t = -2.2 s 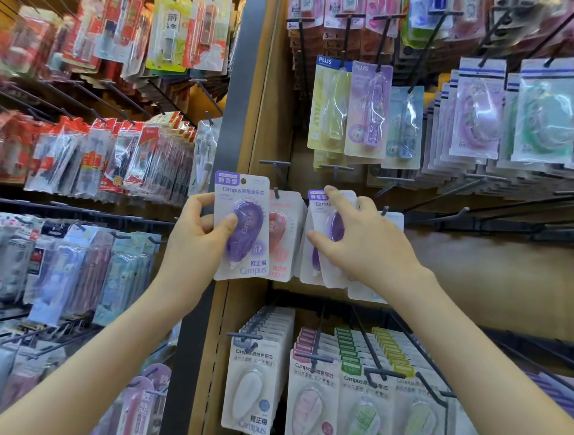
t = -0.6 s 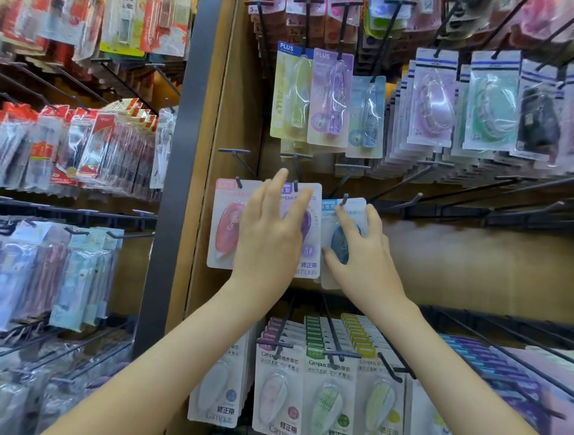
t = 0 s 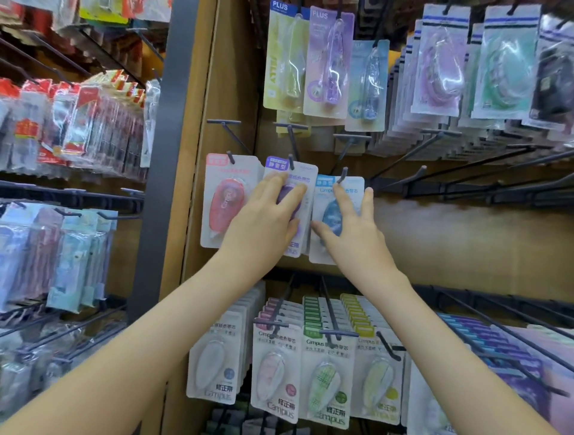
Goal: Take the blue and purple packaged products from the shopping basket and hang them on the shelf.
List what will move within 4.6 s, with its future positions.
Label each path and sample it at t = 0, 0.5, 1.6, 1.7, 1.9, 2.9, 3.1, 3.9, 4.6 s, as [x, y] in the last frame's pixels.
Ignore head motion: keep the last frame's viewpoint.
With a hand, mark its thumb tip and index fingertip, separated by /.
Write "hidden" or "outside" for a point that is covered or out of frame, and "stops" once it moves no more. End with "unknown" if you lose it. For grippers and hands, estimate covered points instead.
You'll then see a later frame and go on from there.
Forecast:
blue correction tape pack: hidden hidden hidden hidden hidden outside outside outside [381, 301]
blue correction tape pack: hidden hidden hidden hidden hidden hidden hidden outside [248, 310]
right hand: [314, 217]/[338, 177] [319, 245]/[344, 189] outside unknown

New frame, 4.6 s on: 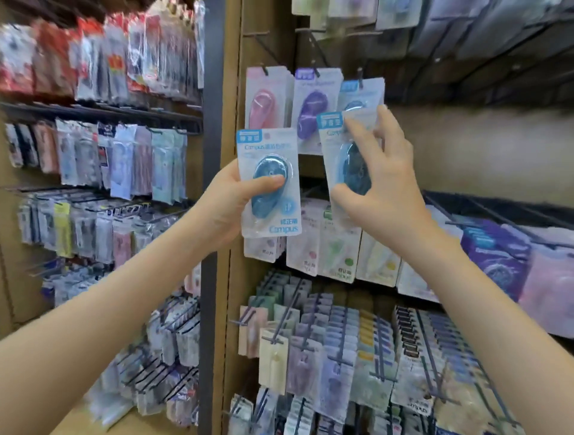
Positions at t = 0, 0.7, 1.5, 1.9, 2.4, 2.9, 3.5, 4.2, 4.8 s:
blue correction tape pack: [352, 169] [368, 111] [407, 163] [387, 115] [359, 119] [355, 127] [344, 137] [332, 148] hidden
blue correction tape pack: [269, 182] [273, 130] [312, 134] [299, 121] [277, 127] [275, 132] [350, 118] [361, 130] [357, 130]
left hand: [282, 182]/[284, 162] [285, 126]/[278, 103] [326, 130]/[313, 106] [313, 116]/[303, 93] [287, 122]/[280, 98] [287, 123]/[281, 100] [328, 84]/[340, 94] [304, 135]/[310, 101] [309, 118]/[312, 86]
right hand: [335, 181]/[345, 115] [364, 116]/[362, 65] [391, 164]/[396, 123] [372, 119]/[379, 68] [344, 124]/[348, 76] [336, 132]/[347, 94] [343, 110]/[351, 85] [351, 114]/[371, 71] [346, 119]/[375, 75]

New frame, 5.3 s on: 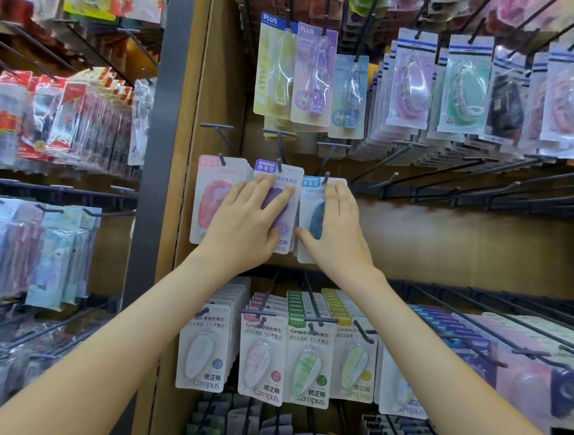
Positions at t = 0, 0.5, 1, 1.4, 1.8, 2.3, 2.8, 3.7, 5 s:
blue correction tape pack: hidden hidden hidden hidden hidden hidden hidden outside [194, 196]
purple correction tape pack: hidden hidden hidden outside outside outside outside outside [280, 203]
left hand: [276, 229]/[280, 191] [276, 243]/[284, 201] outside unknown
right hand: [297, 224]/[332, 173] [303, 231]/[331, 187] outside outside unknown

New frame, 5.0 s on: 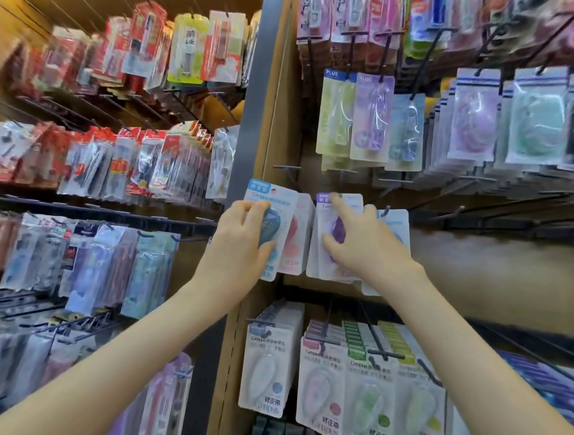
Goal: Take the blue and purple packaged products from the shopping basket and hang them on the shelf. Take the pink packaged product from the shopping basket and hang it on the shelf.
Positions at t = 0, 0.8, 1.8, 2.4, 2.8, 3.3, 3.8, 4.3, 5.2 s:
blue correction tape pack: [266, 229] [353, 244] [396, 252] [383, 252] [384, 252] [375, 253] stops
purple correction tape pack: [340, 235] [324, 206] [335, 239] [335, 238] [333, 237] [339, 240] [340, 245] stops
left hand: [273, 240]/[266, 201] [357, 258]/[349, 215] [335, 256]/[329, 217] [337, 258]/[342, 220] [327, 246]/[338, 212] [349, 258]/[345, 225] [304, 335]/[293, 294] outside unknown
right hand: [322, 228]/[330, 188] [355, 220]/[348, 222] [395, 232]/[399, 196] [377, 247]/[387, 201] [379, 244]/[386, 200] [361, 263]/[388, 213] [335, 317]/[332, 274] outside outside

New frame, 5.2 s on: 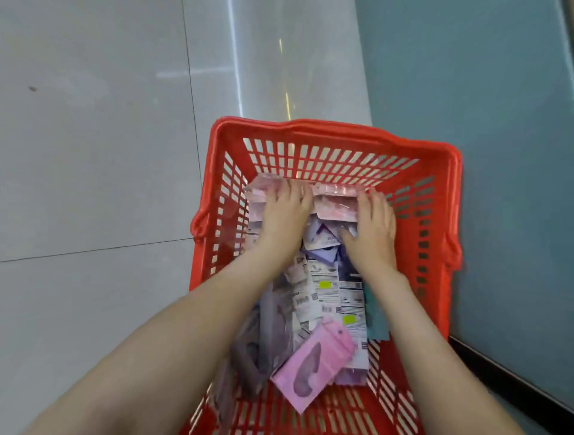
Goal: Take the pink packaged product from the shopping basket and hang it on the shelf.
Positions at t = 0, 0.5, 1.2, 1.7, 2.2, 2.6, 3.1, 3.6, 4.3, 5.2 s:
pink correction tape pack: [339, 207] [352, 227] [340, 293] hidden hidden hidden hidden hidden hidden hidden
pink correction tape pack: [269, 208] [288, 222] [290, 259] hidden hidden hidden hidden hidden hidden hidden
pink correction tape pack: [337, 189] [346, 241] [327, 310] [332, 306] [337, 303] stops
left hand: [295, 212]/[302, 179] [274, 247]/[290, 222] [288, 260]/[304, 211] unknown
right hand: [344, 228]/[360, 188] [359, 257]/[371, 219] [342, 313]/[354, 284] unknown

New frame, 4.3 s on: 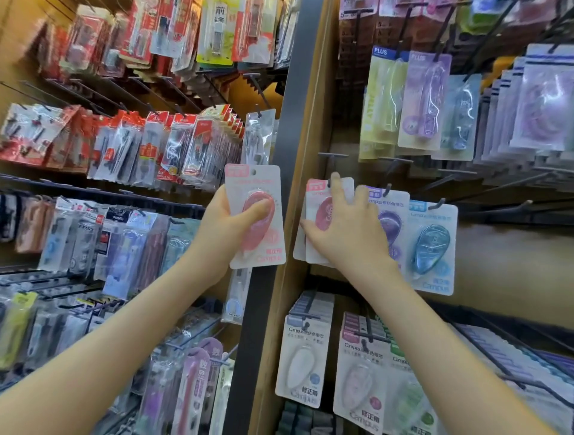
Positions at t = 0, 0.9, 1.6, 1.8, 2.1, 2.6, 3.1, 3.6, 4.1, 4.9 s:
pink correction tape pack: [256, 216] [251, 230] [330, 217] [331, 224] [321, 223] [329, 227] hidden hidden hidden hidden
left hand: [267, 201]/[257, 182] [263, 218]/[253, 197] [314, 204]/[302, 164] [307, 222]/[305, 186] [299, 223]/[304, 187] [269, 264]/[270, 225] outside unknown
right hand: [302, 216]/[337, 171] [304, 230]/[315, 193] [322, 212]/[342, 171] [324, 218]/[345, 181] [309, 225]/[333, 180] [287, 253]/[303, 205] outside outside unknown

